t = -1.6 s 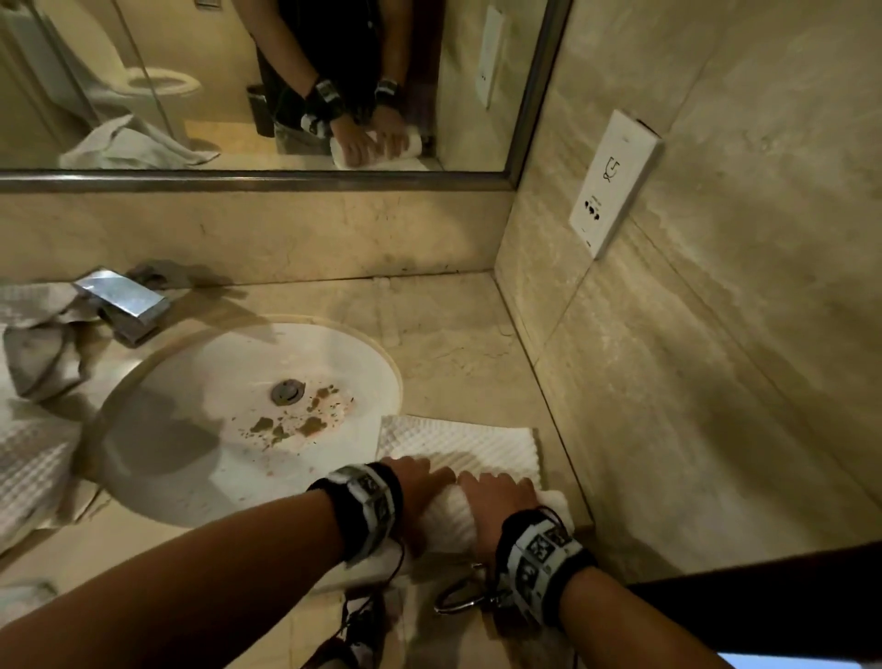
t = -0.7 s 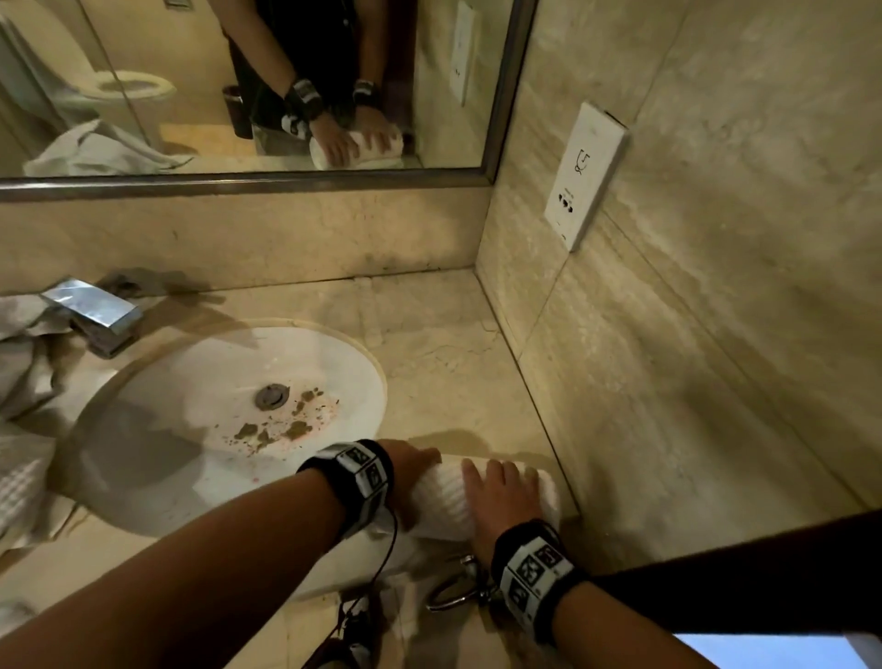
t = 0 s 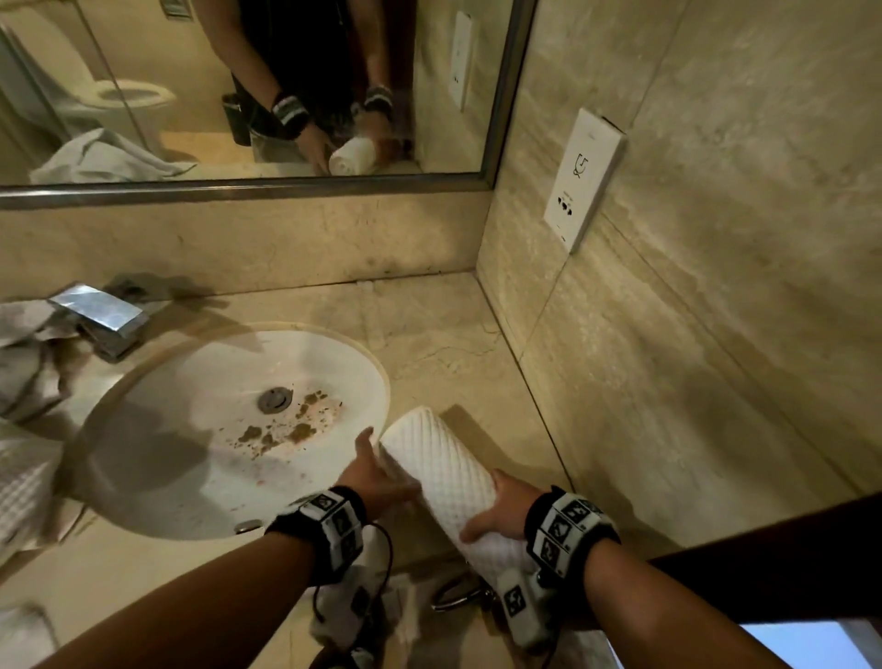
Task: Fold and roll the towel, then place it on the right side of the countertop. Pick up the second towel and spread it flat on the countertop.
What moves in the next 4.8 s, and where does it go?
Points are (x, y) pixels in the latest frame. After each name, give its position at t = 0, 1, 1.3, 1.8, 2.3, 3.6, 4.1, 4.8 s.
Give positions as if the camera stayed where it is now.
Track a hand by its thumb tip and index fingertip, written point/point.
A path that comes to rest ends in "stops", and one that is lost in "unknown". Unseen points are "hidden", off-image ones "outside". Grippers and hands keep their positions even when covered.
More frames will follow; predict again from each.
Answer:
white textured towel: (452, 486) (446, 423) (440, 379) (441, 335) (474, 309) (479, 300) stops
white textured towel: (23, 490) (23, 490) (23, 490) (23, 490) (23, 490) (23, 490) (23, 490) (45, 500)
left hand: (423, 484)/(376, 427) (449, 350)/(422, 337) (438, 309)/(420, 313) (422, 277)/(404, 298) (474, 294)/(447, 280) (341, 332)/(340, 327) outside outside
right hand: (454, 539)/(478, 482) (460, 484)/(472, 434) (445, 437)/(464, 399) (427, 348)/(463, 346) (466, 327)/(502, 319) (332, 377)/(345, 371) outside outside

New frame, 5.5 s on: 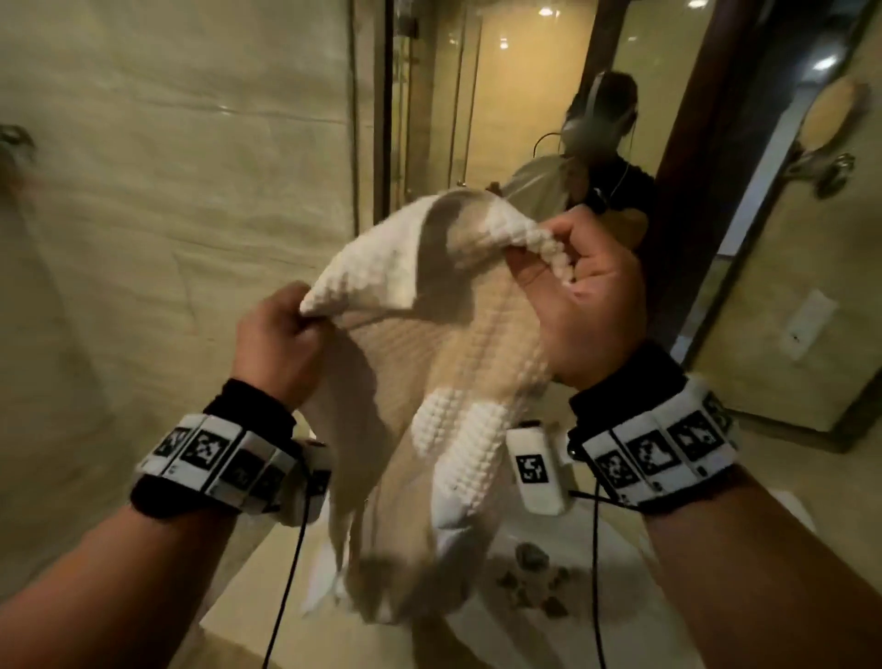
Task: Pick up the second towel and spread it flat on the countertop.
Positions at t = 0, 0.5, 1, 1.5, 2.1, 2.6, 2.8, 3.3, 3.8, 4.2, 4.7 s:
white textured towel: (430, 400) (532, 470) (659, 459) (737, 435) (744, 541) (751, 629) (753, 664) (650, 661) outside outside outside
left hand: (323, 317)/(331, 315) (675, 248)/(687, 265) (776, 348)/(756, 339) (614, 300)/(597, 301) unknown
right hand: (507, 248)/(521, 255) (666, 366)/(736, 248) outside unknown

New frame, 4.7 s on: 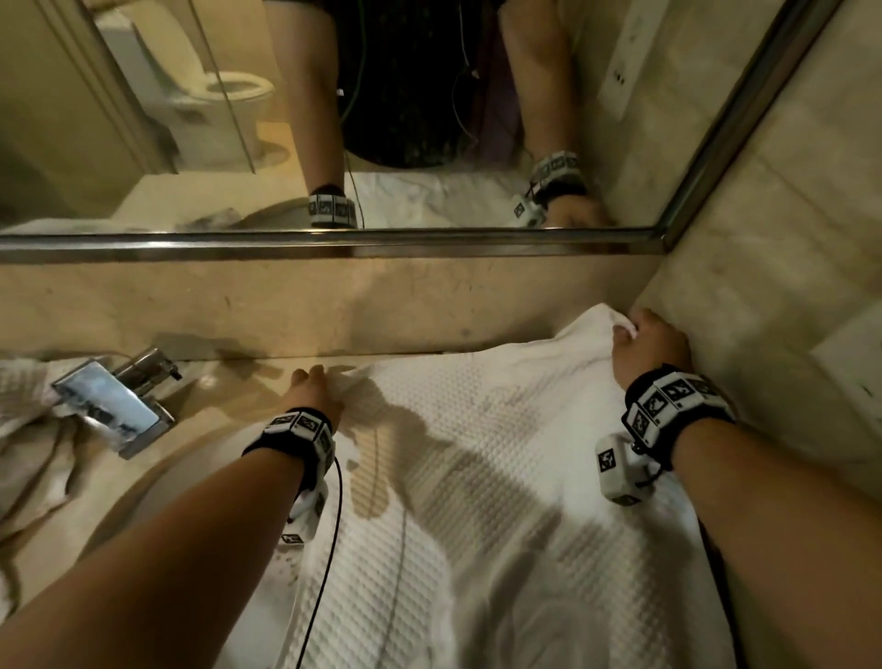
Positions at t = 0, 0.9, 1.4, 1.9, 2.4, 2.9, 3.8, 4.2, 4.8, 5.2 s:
white textured towel: (510, 517) (501, 616) (489, 625) (497, 578) (478, 552) outside hidden hidden hidden outside
left hand: (338, 402)/(322, 376) (470, 401)/(480, 384) (482, 387)/(475, 419) (454, 433)/(458, 438) (448, 441)/(448, 436) (171, 441)/(193, 439) unknown
right hand: (621, 326)/(628, 328) (485, 413)/(503, 434) (478, 411)/(472, 420) (534, 361)/(500, 346) (476, 389)/(470, 384) (565, 330)/(622, 357) unknown

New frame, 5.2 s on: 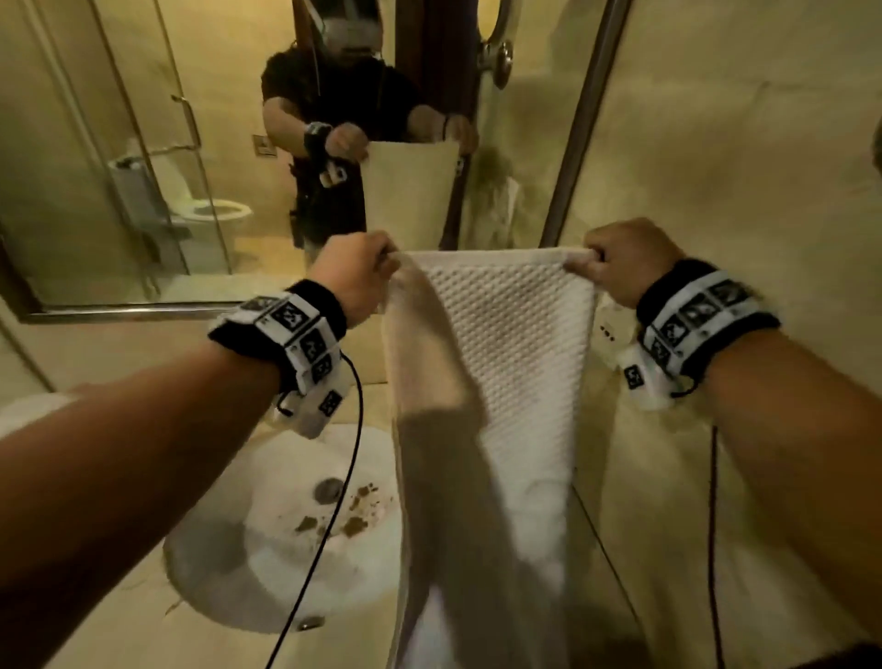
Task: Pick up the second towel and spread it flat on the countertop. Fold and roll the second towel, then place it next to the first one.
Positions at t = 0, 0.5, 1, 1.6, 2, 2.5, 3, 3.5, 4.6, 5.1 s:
white textured towel: (485, 469) (458, 452) (457, 459) (457, 493) (459, 496) (470, 464) (468, 469) (475, 525) (484, 534) (483, 530)
left hand: (393, 252)/(393, 262) (389, 344)/(392, 346) (391, 369)/(395, 364) (408, 481)/(369, 492) (411, 488)/(406, 504) (405, 401)/(410, 403) (399, 410)/(376, 415) (423, 595)/(400, 588) (433, 649)/(399, 633) outside
right hand: (563, 263)/(606, 274) (495, 340)/(497, 342) (488, 358)/(484, 357) (499, 452)/(519, 459) (511, 483)/(522, 492) (510, 387)/(519, 392) (493, 392)/(506, 387) (546, 543)/(565, 536) (578, 640)/(580, 614) outside/(575, 641)

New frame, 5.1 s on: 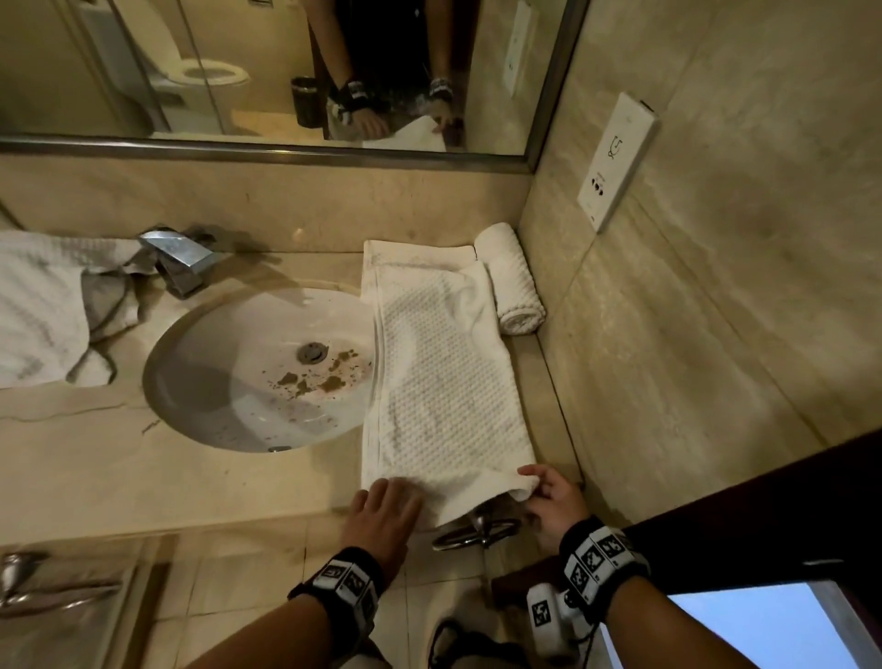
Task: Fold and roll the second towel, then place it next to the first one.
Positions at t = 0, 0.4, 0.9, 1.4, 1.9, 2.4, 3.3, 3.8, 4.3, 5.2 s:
left hand: (395, 596)/(413, 519) (410, 591)/(419, 512) (400, 507)/(415, 477) (432, 542)/(435, 495) (394, 528)/(396, 512) (394, 513)/(372, 522) (389, 502)/(373, 486) (382, 509)/(396, 482) (396, 505)/(406, 474) (412, 493)/(411, 456)
right hand: (512, 501)/(516, 479) (517, 479)/(523, 478) (527, 477)/(529, 476) (524, 460)/(525, 473) (542, 516)/(528, 501) (542, 514)/(532, 509) (533, 503)/(526, 496) (525, 479)/(526, 483) (517, 459)/(529, 475) (495, 459)/(483, 441)

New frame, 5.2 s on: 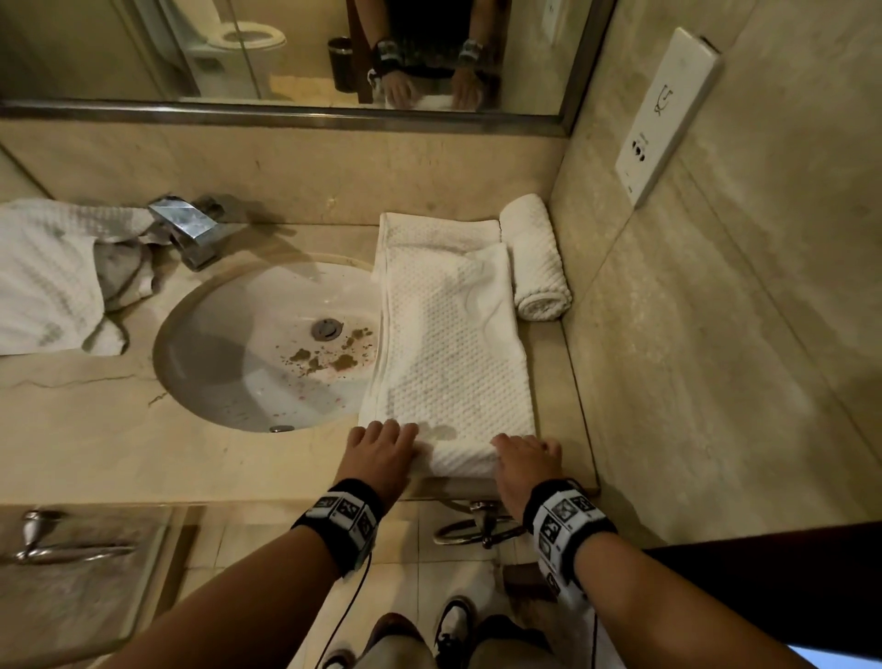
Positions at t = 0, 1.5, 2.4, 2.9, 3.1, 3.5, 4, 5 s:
white textured towel: (449, 352) (452, 363) (451, 360) (448, 366) (450, 364) (447, 369) (452, 383) (453, 389)
left hand: (409, 484)/(411, 445) (429, 454)/(437, 437) (434, 494)/(443, 451) (437, 487)/(437, 448) (433, 512)/(453, 449) (435, 486)/(440, 448) (424, 508)/(446, 450) (421, 513)/(451, 439)
right hand: (500, 455)/(489, 435) (486, 537)/(480, 474) (476, 485)/(480, 450) (479, 506)/(466, 447) (481, 506)/(472, 448) (470, 501)/(463, 443) (465, 497)/(471, 455) (443, 482)/(458, 458)

